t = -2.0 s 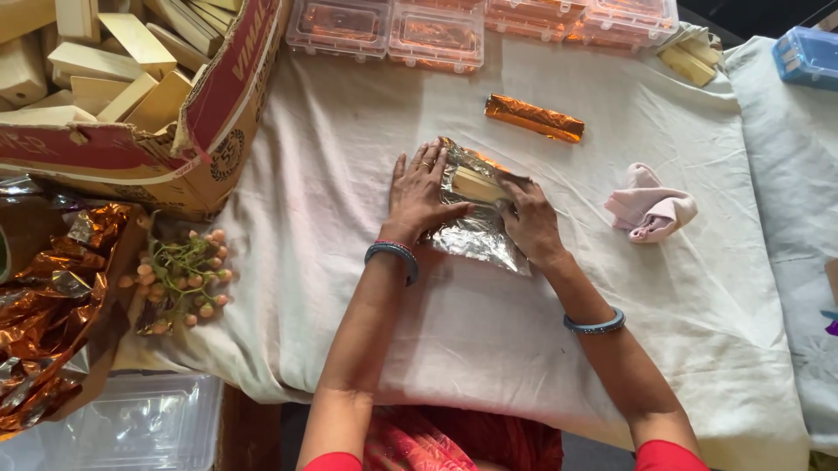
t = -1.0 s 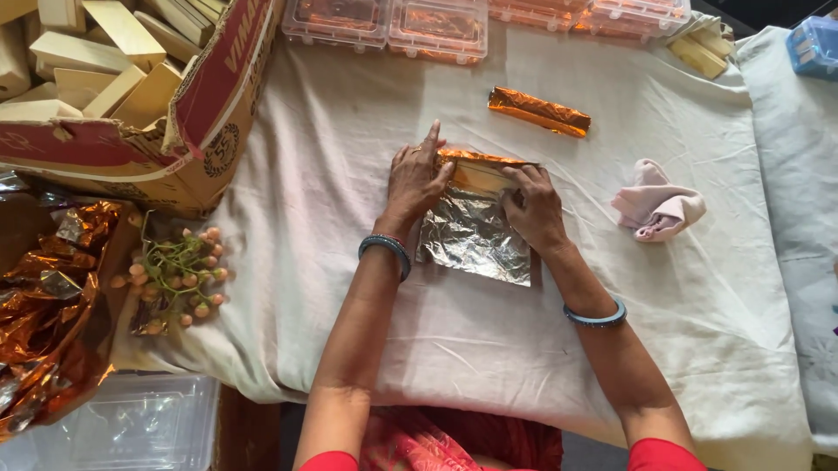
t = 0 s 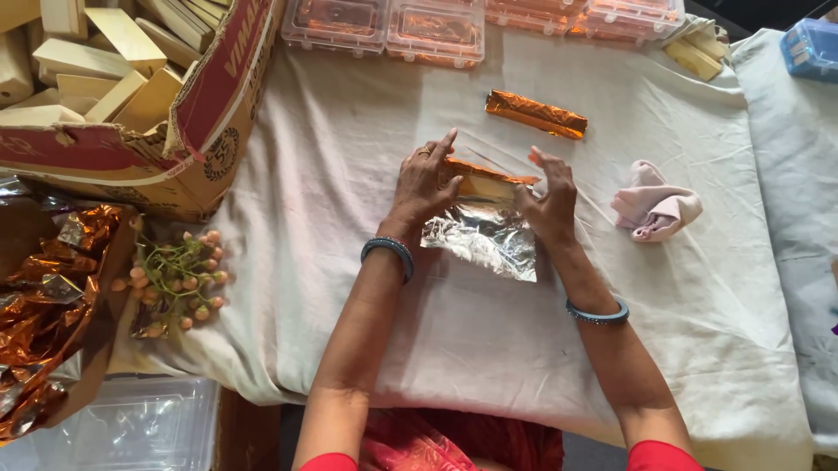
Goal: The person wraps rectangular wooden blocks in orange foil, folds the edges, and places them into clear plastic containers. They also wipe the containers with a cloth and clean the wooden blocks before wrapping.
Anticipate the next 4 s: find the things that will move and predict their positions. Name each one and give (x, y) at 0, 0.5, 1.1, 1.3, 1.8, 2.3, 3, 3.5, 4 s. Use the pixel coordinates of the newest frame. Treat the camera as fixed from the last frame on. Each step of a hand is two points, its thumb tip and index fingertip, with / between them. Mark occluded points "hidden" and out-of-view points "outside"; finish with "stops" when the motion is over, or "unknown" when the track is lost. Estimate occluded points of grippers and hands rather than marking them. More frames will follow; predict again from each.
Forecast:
left hand: (461, 181)/(454, 128) (457, 178)/(459, 134) (454, 180)/(460, 174) (459, 189)/(469, 157) (457, 188)/(461, 184) (447, 178)/(449, 182) (437, 183)/(437, 175) (437, 175)/(434, 175) (464, 191)/(465, 170)
right hand: (523, 188)/(535, 147) (521, 180)/(518, 171) (524, 185)/(522, 183) (523, 186)/(521, 185) (521, 192)/(517, 194) (496, 188)/(503, 174) stops

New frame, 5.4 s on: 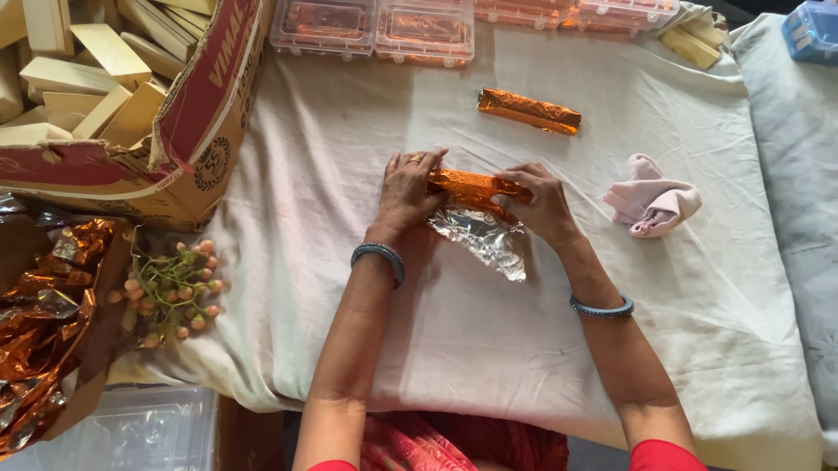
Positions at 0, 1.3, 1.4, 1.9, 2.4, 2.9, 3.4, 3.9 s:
left hand: (446, 199)/(446, 148) (454, 194)/(448, 176) (450, 194)/(446, 178) (447, 193)/(452, 174) (456, 200)/(454, 195) (422, 160)/(418, 158) (416, 158)/(408, 158) (453, 197)/(452, 182)
right hand: (494, 199)/(496, 174) (490, 200)/(494, 180) (491, 200)/(494, 180) (493, 199)/(494, 190) (484, 204)/(489, 193) (484, 205)/(487, 183) stops

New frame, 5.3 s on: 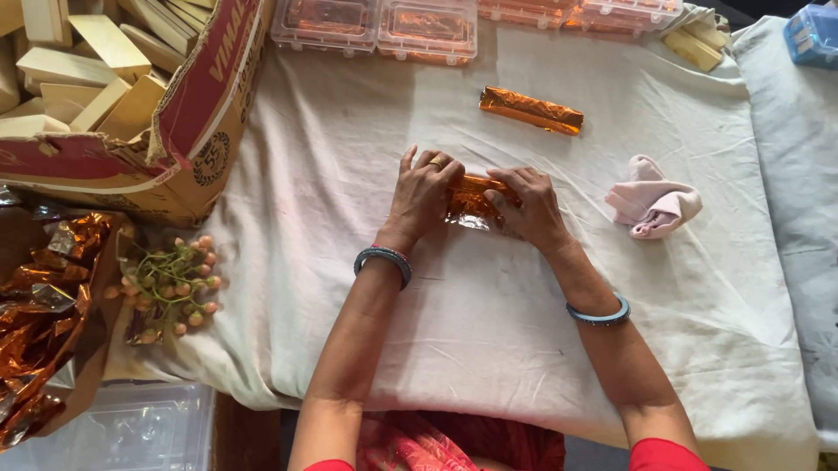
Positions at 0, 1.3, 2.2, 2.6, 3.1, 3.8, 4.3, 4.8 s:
orange and silver foil sheet: (473, 200) (466, 192) (466, 202) (467, 205) (468, 205) (519, 126) (528, 118) (544, 111)
orange foil-wrapped bar: (532, 110) (532, 110) (532, 110) (532, 110) (532, 110) (532, 110) (546, 97) (564, 89)
left hand: (452, 184)/(456, 178) (421, 181)/(426, 170) (445, 204)/(446, 187) (445, 207)/(446, 193) (423, 183)/(434, 164) (431, 185)/(444, 154) (432, 179)/(443, 159) (434, 179)/(442, 164)
right hand: (487, 191)/(490, 177) (484, 199)/(490, 191) (479, 199)/(484, 193) (481, 207)/(480, 197) (479, 220)/(480, 193) (522, 148)/(532, 124) (530, 137)/(541, 118) (540, 128)/(547, 109)

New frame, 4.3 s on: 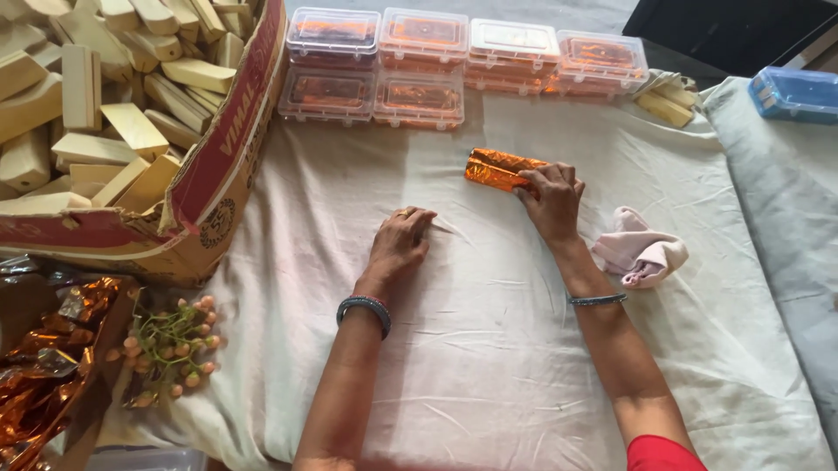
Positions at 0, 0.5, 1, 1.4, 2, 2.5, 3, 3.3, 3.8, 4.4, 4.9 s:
orange foil-wrapped bar: (515, 161) (524, 156) (518, 157) (469, 158) stops
left hand: (424, 234)/(434, 216) (425, 234)/(433, 220) (425, 233)/(432, 221) (454, 262)/(449, 222) (515, 394)/(528, 337) (446, 340)/(453, 303) outside outside outside outside outside
right hand: (513, 191)/(522, 174) (522, 183)/(527, 166) (521, 182)/(538, 157) (495, 204)/(509, 170) (473, 256)/(471, 224) (475, 253)/(474, 230) (472, 236)/(475, 222) stops

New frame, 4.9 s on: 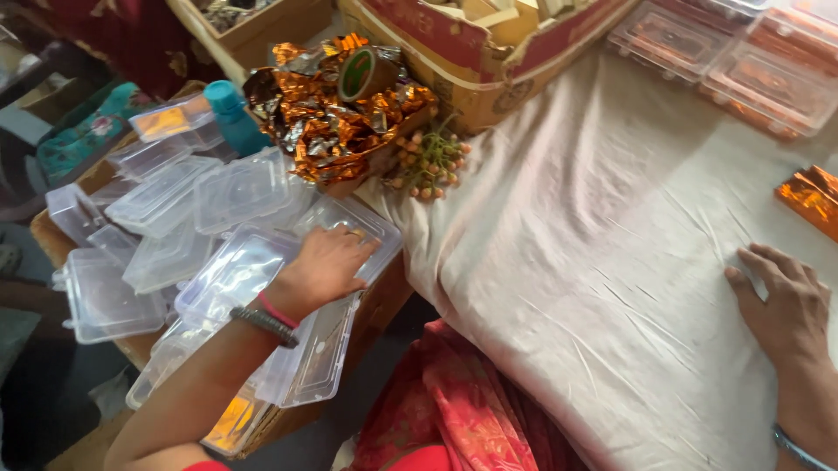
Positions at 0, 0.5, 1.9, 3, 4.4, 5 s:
pale pink cloth: outside outside outside outside (776, 241) (708, 263)
clear lilac plastic container: (162, 195) (162, 195) hidden (758, 250) (708, 237) (712, 237)
left hand: (360, 281)/(374, 232) (247, 215)/(242, 147) unknown
right hand: (731, 271)/(749, 263) (735, 273)/(749, 264) (744, 281)/(755, 263) (765, 286)/(775, 267) (729, 231)/(755, 216) (680, 276)/(681, 253)

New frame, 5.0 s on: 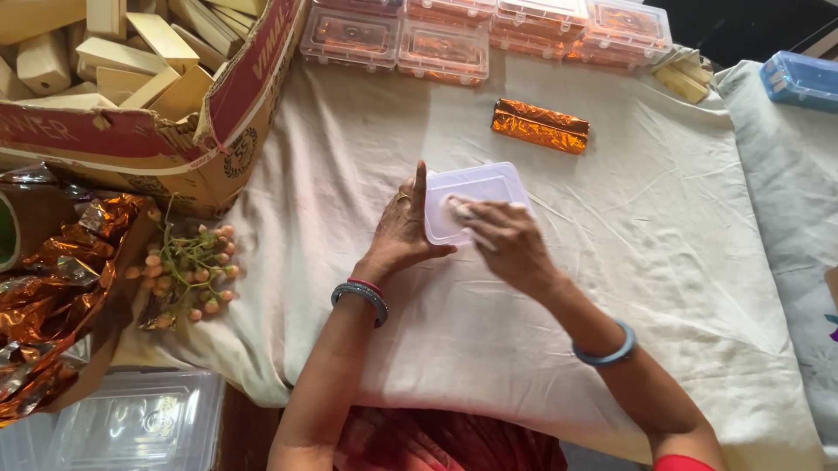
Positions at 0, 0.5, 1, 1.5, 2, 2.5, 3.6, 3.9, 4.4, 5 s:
pale pink cloth: (484, 218) (503, 184) (497, 213) (515, 183) (496, 213) (573, 206) (602, 211) stops
clear lilac plastic container: (477, 203) (476, 204) (475, 202) (476, 206) (480, 202) (480, 203) (482, 215) (483, 215) (487, 227) (455, 226)
left hand: (453, 253)/(416, 159) (452, 254)/(417, 159) (453, 253)/(417, 159) (453, 253)/(419, 160) (452, 252)/(419, 161) (457, 250)/(419, 156) (455, 240)/(409, 152) (456, 239)/(416, 154) (455, 243)/(431, 155) (429, 191)/(462, 187)
right hand: (472, 234)/(461, 216) (447, 181)/(454, 162) (472, 235)/(456, 212) (460, 174)/(464, 160) (446, 228)/(435, 205) (569, 197)/(572, 191) (509, 240)/(512, 202) (509, 236)/(515, 202) (527, 224)/(520, 189) (486, 242)/(484, 215)

